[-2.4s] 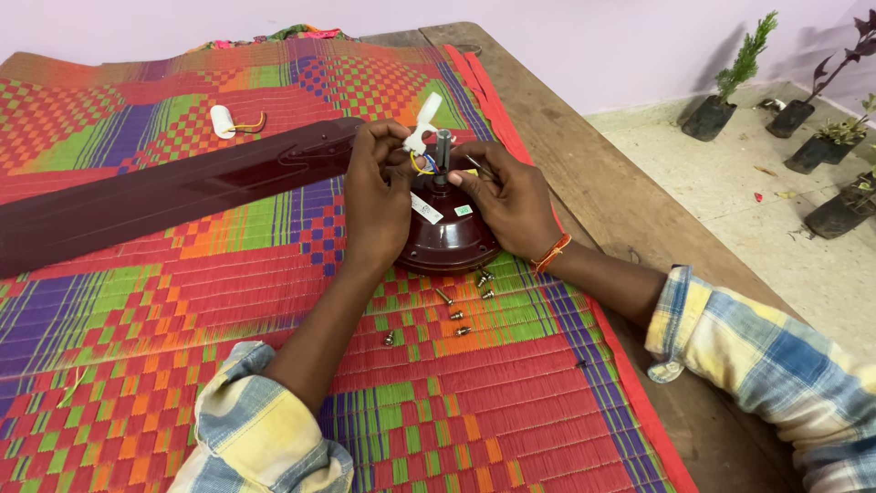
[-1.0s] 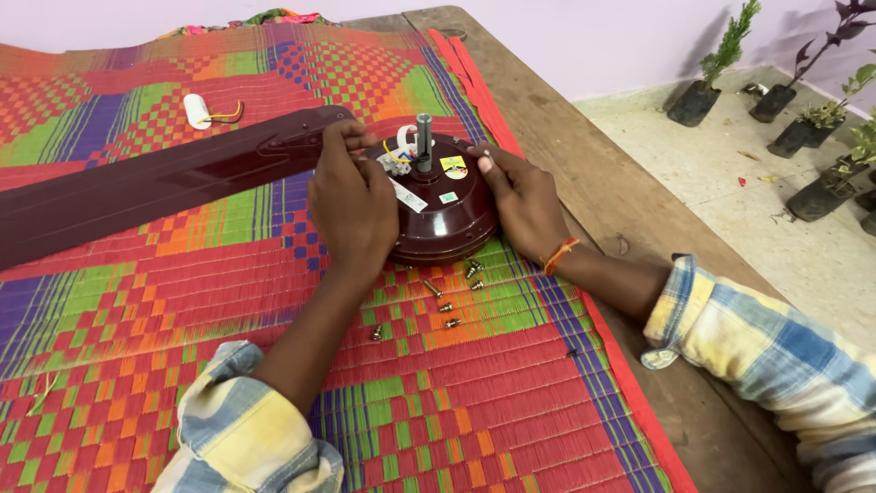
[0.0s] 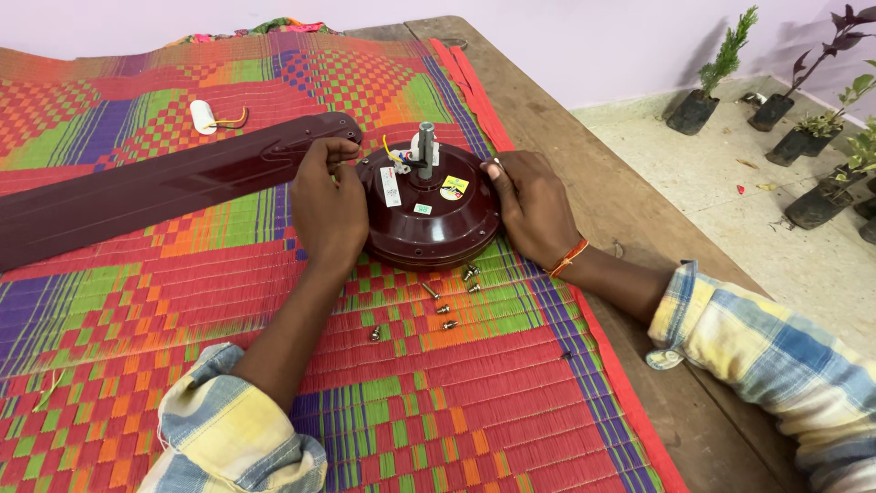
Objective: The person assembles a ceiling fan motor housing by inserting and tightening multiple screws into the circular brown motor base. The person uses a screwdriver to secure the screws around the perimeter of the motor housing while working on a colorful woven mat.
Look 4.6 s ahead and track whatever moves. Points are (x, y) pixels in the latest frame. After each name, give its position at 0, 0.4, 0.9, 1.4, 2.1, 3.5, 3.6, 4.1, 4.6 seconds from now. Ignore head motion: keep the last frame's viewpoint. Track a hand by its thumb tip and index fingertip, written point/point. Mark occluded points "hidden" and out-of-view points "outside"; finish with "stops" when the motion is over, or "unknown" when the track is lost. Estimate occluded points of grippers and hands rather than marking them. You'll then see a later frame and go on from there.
small blue screwdriver: (495, 163) (502, 158) (505, 148) (519, 144) (518, 149) (500, 158) (496, 157) (512, 159) (502, 165)
left hand: (339, 165)/(349, 150) (339, 167)/(346, 150) (345, 169)/(352, 149) (341, 174)/(351, 153) (336, 170)/(349, 152) (378, 172)/(376, 144) (389, 177)/(386, 142) (421, 209)/(433, 170) (420, 215)/(438, 205)
right hand: (493, 165)/(491, 165) (499, 160)/(495, 172) (501, 150)/(489, 160) (512, 144)/(503, 156) (510, 149)/(500, 162) (491, 166)/(500, 165) (494, 164)/(498, 164) (505, 158)/(507, 151) (493, 169)/(485, 165)

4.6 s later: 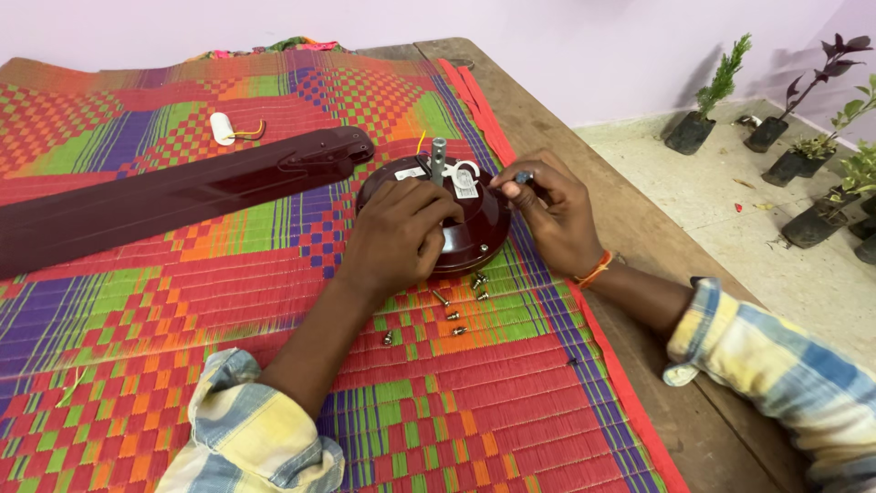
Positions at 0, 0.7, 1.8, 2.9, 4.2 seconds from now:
round maroon fan motor housing: (438, 215) (423, 217) stops
small blue screwdriver: (515, 181) (479, 209) (482, 207) (479, 209) (481, 218)
left hand: (435, 227)/(452, 217) (462, 206)/(460, 187) (471, 208)/(477, 186) (469, 206)/(475, 184) (484, 207)/(488, 198)
right hand: (506, 185)/(498, 180) (477, 218)/(468, 206) (481, 214)/(471, 209) (479, 219)/(472, 209) (472, 236)/(481, 227)

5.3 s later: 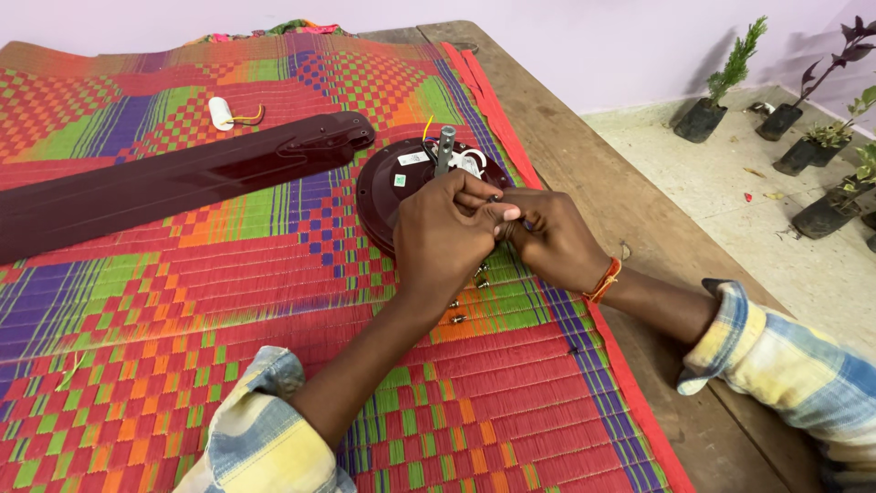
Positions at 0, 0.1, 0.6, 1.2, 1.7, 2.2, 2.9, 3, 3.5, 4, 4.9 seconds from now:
small blue screwdriver: (495, 208) (495, 208) (497, 211) (492, 208) (498, 206) (494, 201) (492, 198) (487, 199) (488, 198) (506, 187) (547, 149)
left hand: (517, 208)/(492, 200) (523, 213)/(484, 207) (510, 197)/(503, 191) (499, 192)/(503, 190) (513, 201)/(499, 198) (518, 197)/(483, 201) (495, 197)/(499, 188) (502, 194)/(493, 191) (504, 196)/(482, 198) (478, 170)/(488, 175) (396, 158)/(398, 143)
right hand: (505, 227)/(497, 220) (514, 221)/(500, 216) (498, 222)/(485, 215) (489, 228)/(496, 225) (493, 227)/(487, 216) (495, 225)/(491, 215) (489, 221)/(485, 213) (488, 221)/(485, 211) (488, 225)/(497, 215) (504, 210)/(500, 216) (542, 167)/(529, 179)

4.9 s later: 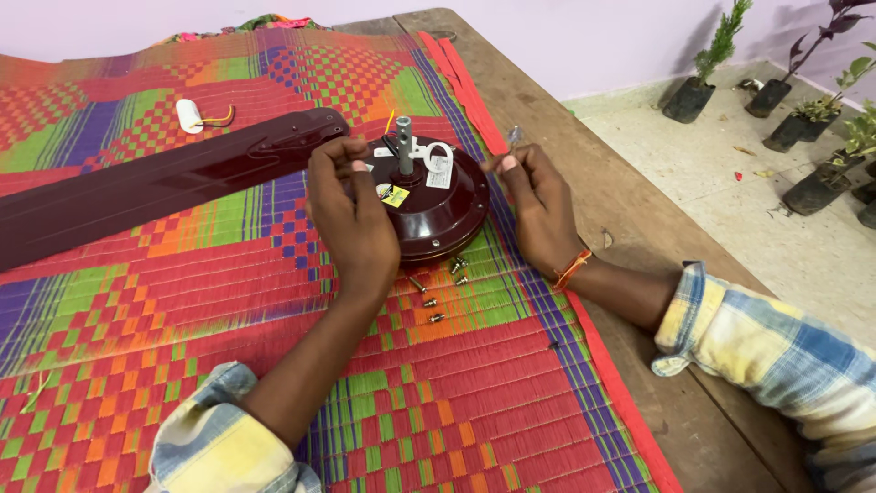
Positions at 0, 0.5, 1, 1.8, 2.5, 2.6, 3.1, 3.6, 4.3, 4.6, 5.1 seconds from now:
small blue screwdriver: (512, 142) (504, 149) (484, 181) (487, 185) (488, 182) (489, 184) (484, 199) (472, 201) (456, 212) (452, 209) (451, 218)
left hand: (356, 161)/(358, 145) (314, 171)/(314, 159) (322, 177)/(329, 161) (327, 174)/(340, 161) (340, 180)/(340, 159) (341, 183)/(341, 161) (337, 188)/(336, 171) (320, 182)/(317, 154) (444, 205)/(454, 199) (442, 209)/(454, 193) (443, 217)/(451, 205)
right hand: (508, 160)/(497, 173) (500, 161)/(492, 173) (483, 191)/(490, 194) (489, 191)/(493, 195) (492, 195)/(493, 196) (491, 194)/(494, 196) (477, 215)/(474, 210) (462, 219)/(462, 221) (451, 229)/(457, 218) (453, 225)/(449, 215) (449, 233)/(454, 226)

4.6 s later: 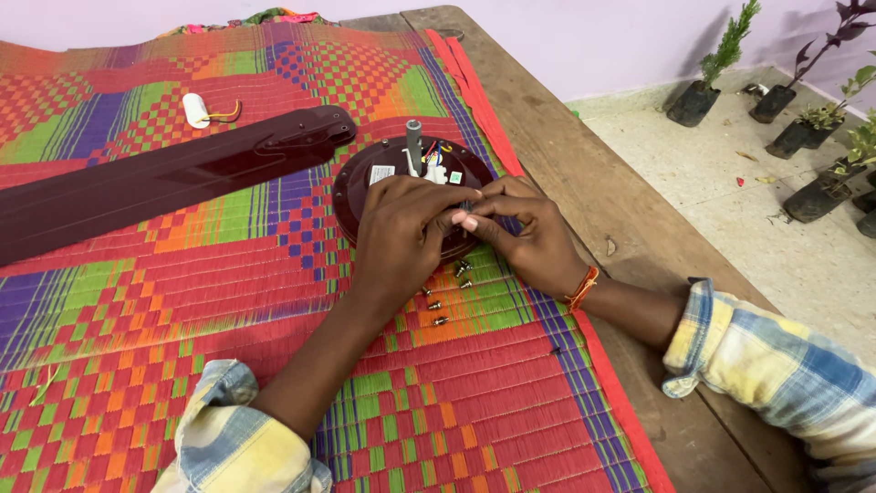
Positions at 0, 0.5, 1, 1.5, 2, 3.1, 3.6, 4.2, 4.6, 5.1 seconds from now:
left hand: (456, 209)/(469, 194) (457, 217)/(466, 205) (465, 210)/(467, 206) (464, 212)/(469, 204) (470, 219)/(465, 210) (461, 215)/(464, 210) (460, 211)/(462, 212) (471, 214)/(465, 215) (492, 221)/(447, 212) (489, 218)/(459, 203)

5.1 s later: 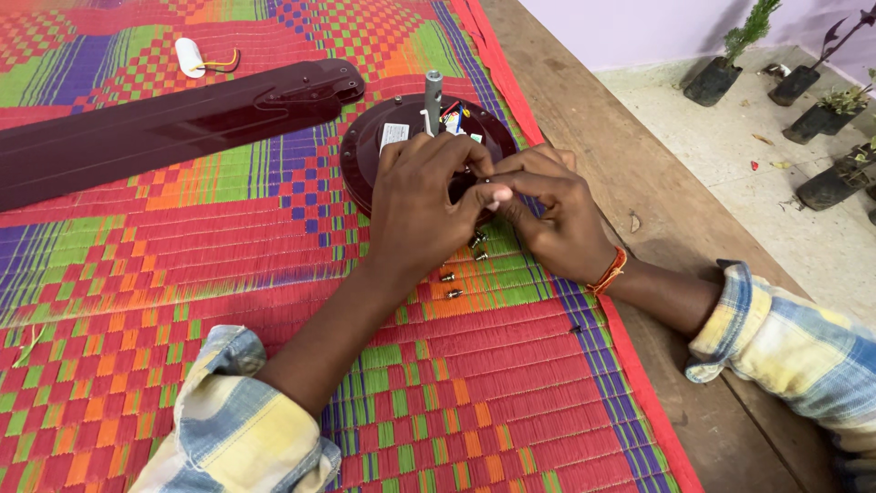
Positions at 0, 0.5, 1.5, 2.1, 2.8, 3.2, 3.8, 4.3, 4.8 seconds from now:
left hand: (513, 188)/(481, 171) (499, 186)/(479, 182) (498, 193)/(477, 186) (490, 195)/(485, 181) (495, 196)/(487, 179) (495, 194)/(477, 184) (507, 209)/(483, 184) (493, 197)/(482, 184) (495, 197)/(482, 180)

